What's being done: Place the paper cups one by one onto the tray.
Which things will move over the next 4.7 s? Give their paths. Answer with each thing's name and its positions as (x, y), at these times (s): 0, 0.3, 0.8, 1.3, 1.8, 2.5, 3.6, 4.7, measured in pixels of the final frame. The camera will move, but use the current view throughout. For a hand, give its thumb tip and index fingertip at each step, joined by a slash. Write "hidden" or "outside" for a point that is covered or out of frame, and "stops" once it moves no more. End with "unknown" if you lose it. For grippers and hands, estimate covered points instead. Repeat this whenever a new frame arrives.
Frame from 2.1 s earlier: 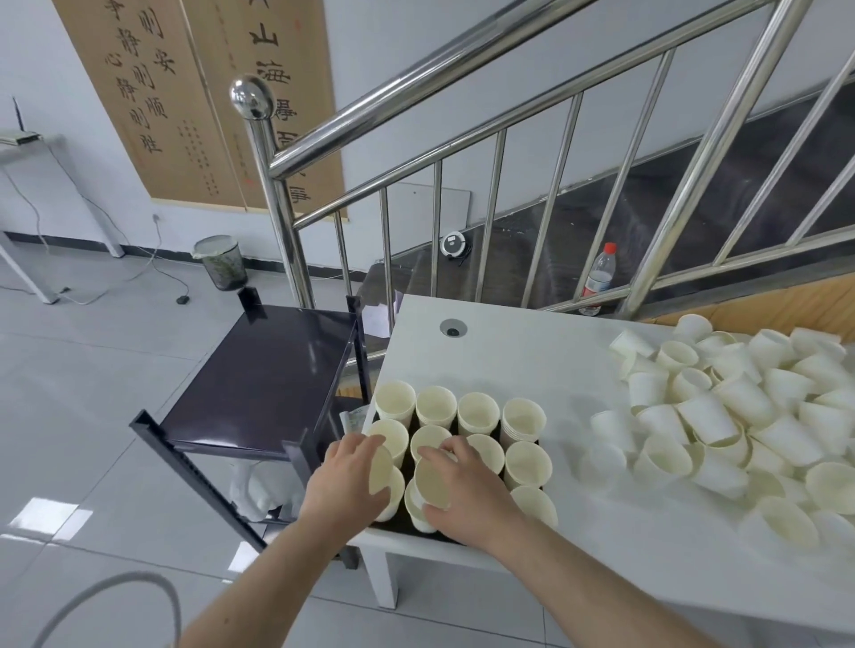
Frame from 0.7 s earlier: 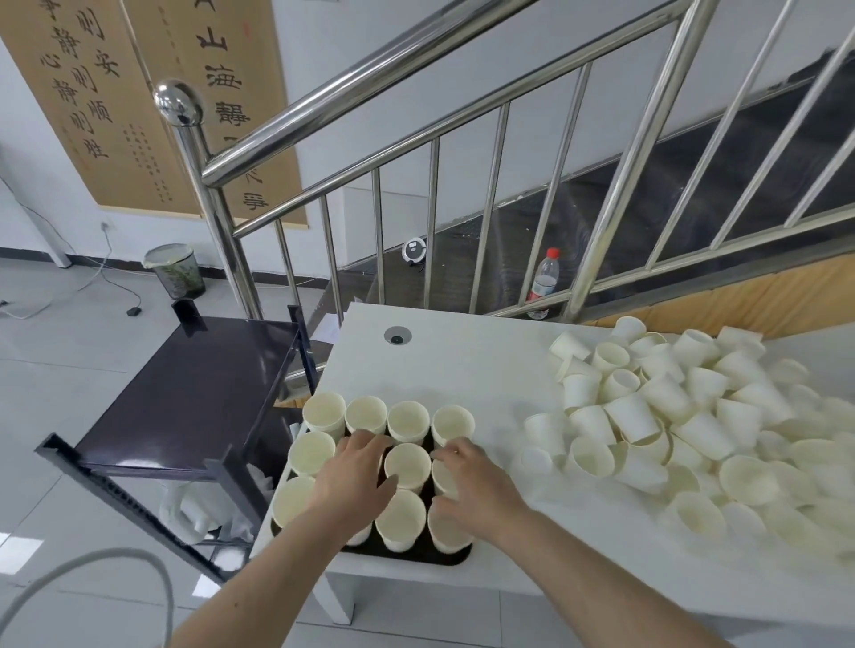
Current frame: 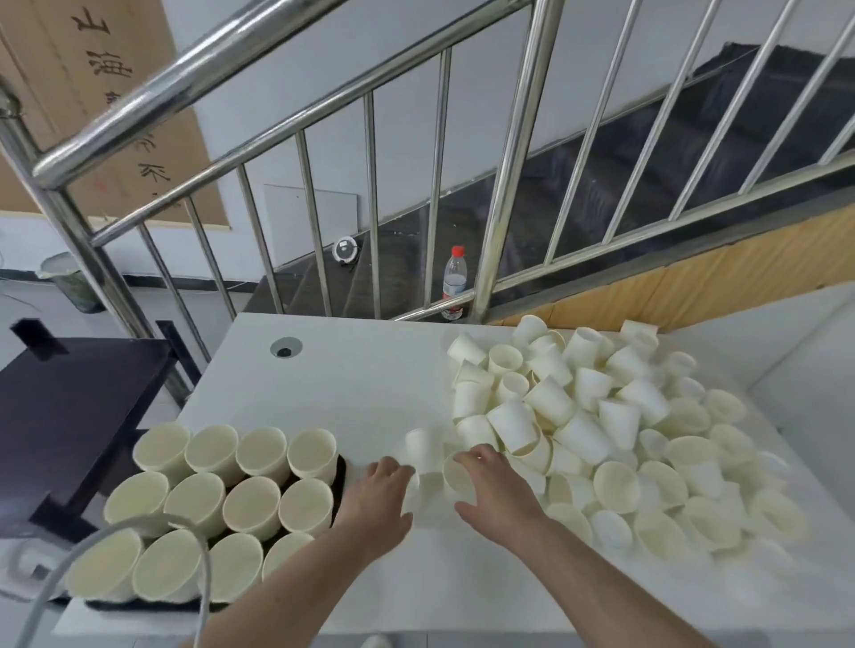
white paper cup: (423, 449) (423, 449) (396, 432) (395, 423) (385, 437) (385, 437) (366, 465) (247, 498)
white paper cup: (412, 492) (412, 492) (412, 492) (412, 492) (420, 452) (421, 431) (421, 460) (299, 499)
left hand: (411, 505)/(413, 463) (411, 493)/(417, 457) (396, 418)/(381, 405) (398, 436)/(389, 388) (377, 448)/(384, 403) (378, 445)/(381, 405) (375, 478)/(371, 420) (251, 509)/(262, 451)
right hand: (456, 496)/(453, 450) (445, 471)/(443, 431) (410, 445)/(413, 427) (414, 427)/(396, 428) (409, 436)/(417, 416) (416, 435)/(418, 420) (416, 477)/(400, 427) (277, 515)/(290, 454)

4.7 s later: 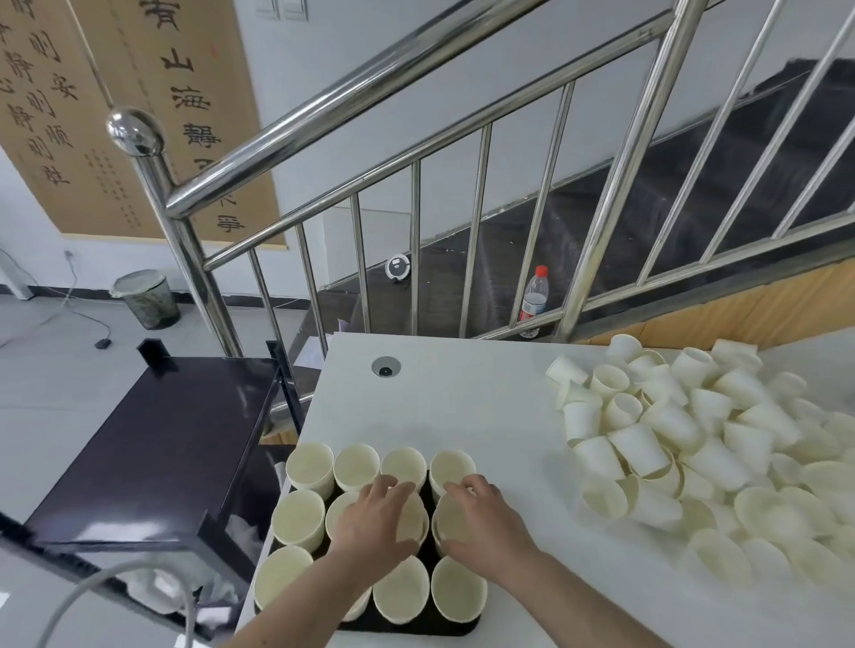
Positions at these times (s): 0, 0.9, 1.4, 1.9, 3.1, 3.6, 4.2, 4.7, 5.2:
white paper cup: (604, 497) (604, 497) (604, 497) (613, 497) (595, 504) (589, 504) (577, 503) (555, 497) (511, 508)
white paper cup: (640, 449) (640, 449) (640, 449) (635, 447) (608, 444) (613, 444) (611, 448) (609, 465) (575, 494)
left hand: (418, 530)/(417, 472) (444, 520)/(436, 480) (587, 528)/(576, 482) (625, 512)/(608, 461) (623, 512)/(609, 460) (611, 504)/(605, 459) (601, 502)/(597, 457) (592, 509)/(584, 459) (566, 538)/(547, 475)
right hand: (443, 536)/(442, 475) (462, 530)/(456, 483) (628, 521)/(617, 475) (655, 470)/(653, 429) (629, 447)/(630, 435) (621, 440)/(637, 443) (628, 450)/(623, 409) (637, 474)/(633, 430) (618, 526)/(591, 471)

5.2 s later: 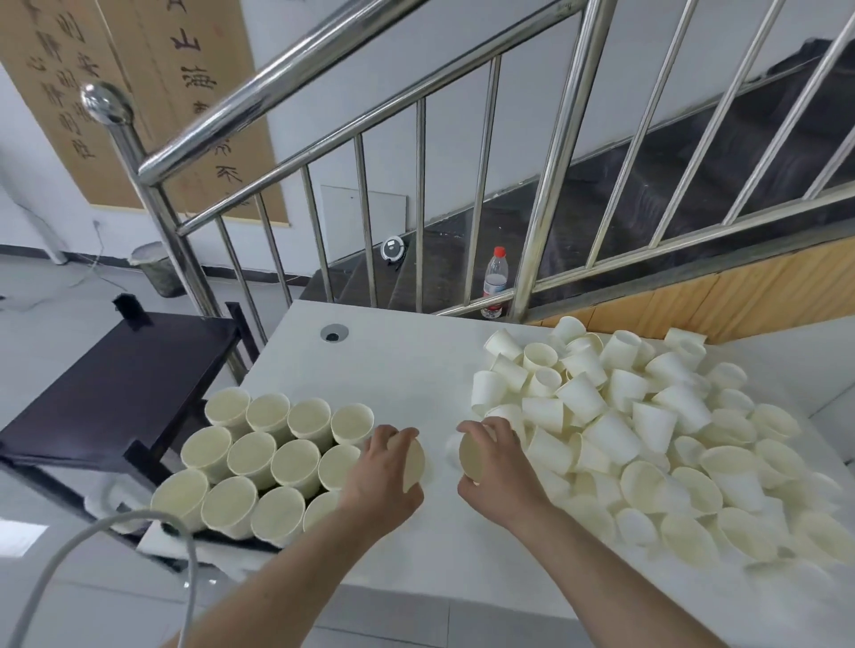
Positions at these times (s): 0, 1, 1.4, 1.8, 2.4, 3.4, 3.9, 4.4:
white paper cup: (409, 462) (223, 475) (236, 494) (242, 498) (217, 499) (217, 499) hidden hidden
white paper cup: (473, 456) (267, 483) (268, 501) (275, 506) (260, 503) (260, 503) hidden hidden
left hand: (418, 479)/(415, 425) (172, 489)/(175, 432) (184, 503)/(192, 448) (184, 504)/(194, 460) (297, 471)/(305, 430) (493, 444)/(492, 418) (492, 380)/(471, 363) (499, 384)/(469, 368)
right hand: (470, 474)/(457, 424) (206, 505)/(206, 444) (206, 516)/(214, 459) (216, 515)/(223, 467) (341, 483)/(346, 439) (536, 455)/(542, 423) (518, 403)/(521, 377) (514, 385)/(515, 364)

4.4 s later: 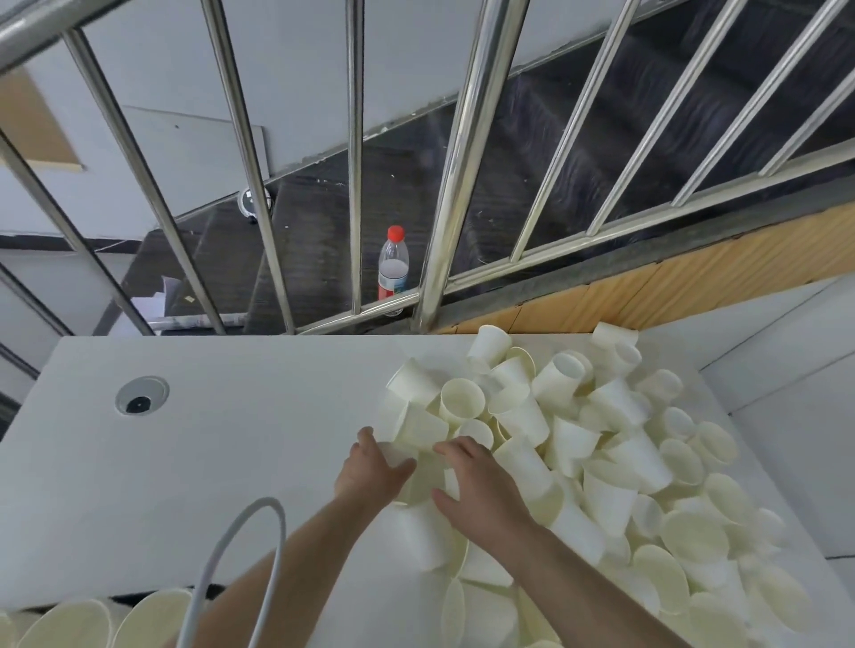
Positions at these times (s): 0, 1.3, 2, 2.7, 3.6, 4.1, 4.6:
white paper cup: (397, 469) (341, 466) (336, 476) (328, 533) (316, 537) (324, 540) (313, 600)
white paper cup: (421, 428) (389, 428) (381, 463) (384, 510) (365, 519) (374, 526) (373, 585)
left hand: (411, 457)/(366, 429) (342, 489)/(329, 430) (342, 495)/(327, 430) (330, 560)/(321, 487) (315, 565)/(307, 493) (326, 568)/(317, 495) (316, 635)/(309, 549)
right hand: (434, 482)/(431, 439) (394, 443)/(397, 428) (382, 483)/(362, 431) (380, 539)/(363, 476) (360, 546)/(347, 483) (371, 552)/(356, 492) (371, 622)/(352, 550)

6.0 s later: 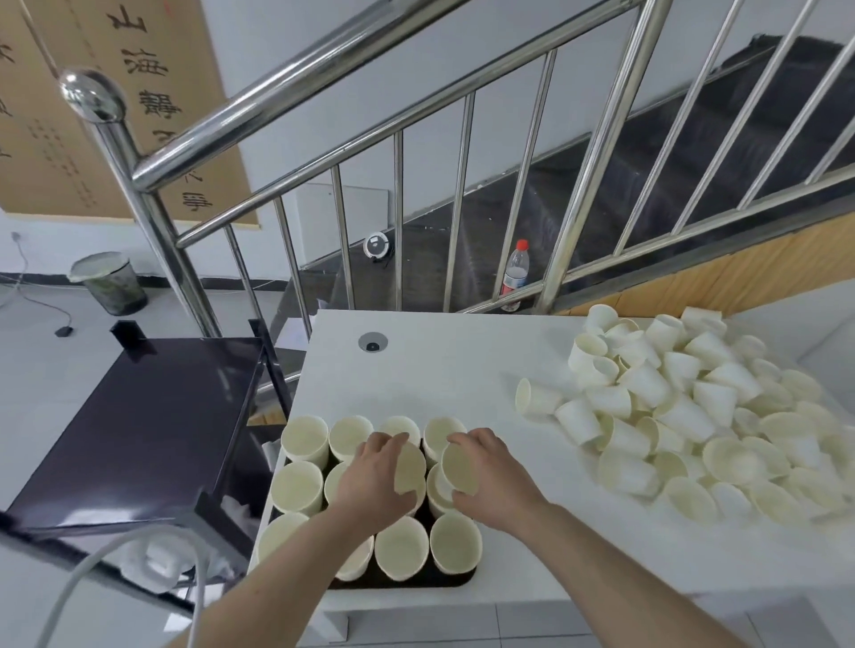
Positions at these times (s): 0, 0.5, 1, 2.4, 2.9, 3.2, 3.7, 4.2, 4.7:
white paper cup: (458, 469) (446, 486) stops
white paper cup: (537, 398) (537, 398) (537, 398) (537, 398) (542, 402) (526, 396) (519, 399) (527, 404) (532, 398)
white paper cup: (578, 420) (578, 420) (578, 420) (578, 420) (578, 420) (580, 420) (565, 394) (567, 403) (568, 402)
left hand: (412, 484)/(405, 424) (417, 500)/(409, 448) (417, 494)/(410, 450) (550, 406)/(545, 370) (534, 403)/(535, 377) (529, 402)/(519, 376) (532, 406)/(521, 374) (537, 412)/(529, 373) (540, 404)/(535, 370)
right hand: (460, 487)/(448, 433) (441, 497)/(442, 449) (448, 498)/(442, 455) (604, 410)/(596, 381) (588, 402)/(581, 376) (577, 407)/(567, 387) (569, 398)/(571, 399) (568, 413)/(563, 389) (570, 410)/(553, 377)

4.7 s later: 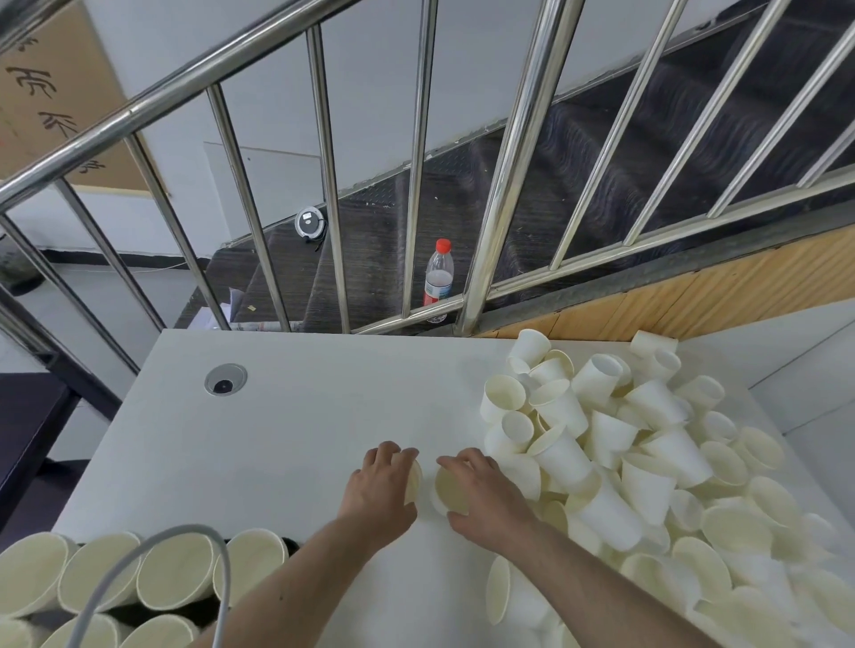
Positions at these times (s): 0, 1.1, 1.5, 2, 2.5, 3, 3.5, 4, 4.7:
white paper cup: (406, 481) outside outside outside outside outside outside outside hidden
white paper cup: (453, 489) outside outside outside outside outside outside outside hidden
left hand: (411, 495)/(415, 441) outside/(319, 613) outside outside outside outside/(8, 615) outside/(12, 599) outside/(282, 629) (561, 610)/(560, 545)
right hand: (452, 505)/(439, 451) outside/(375, 605) outside outside outside/(25, 609) outside/(47, 615) outside/(61, 613) outside/(337, 629) (624, 637)/(632, 562)

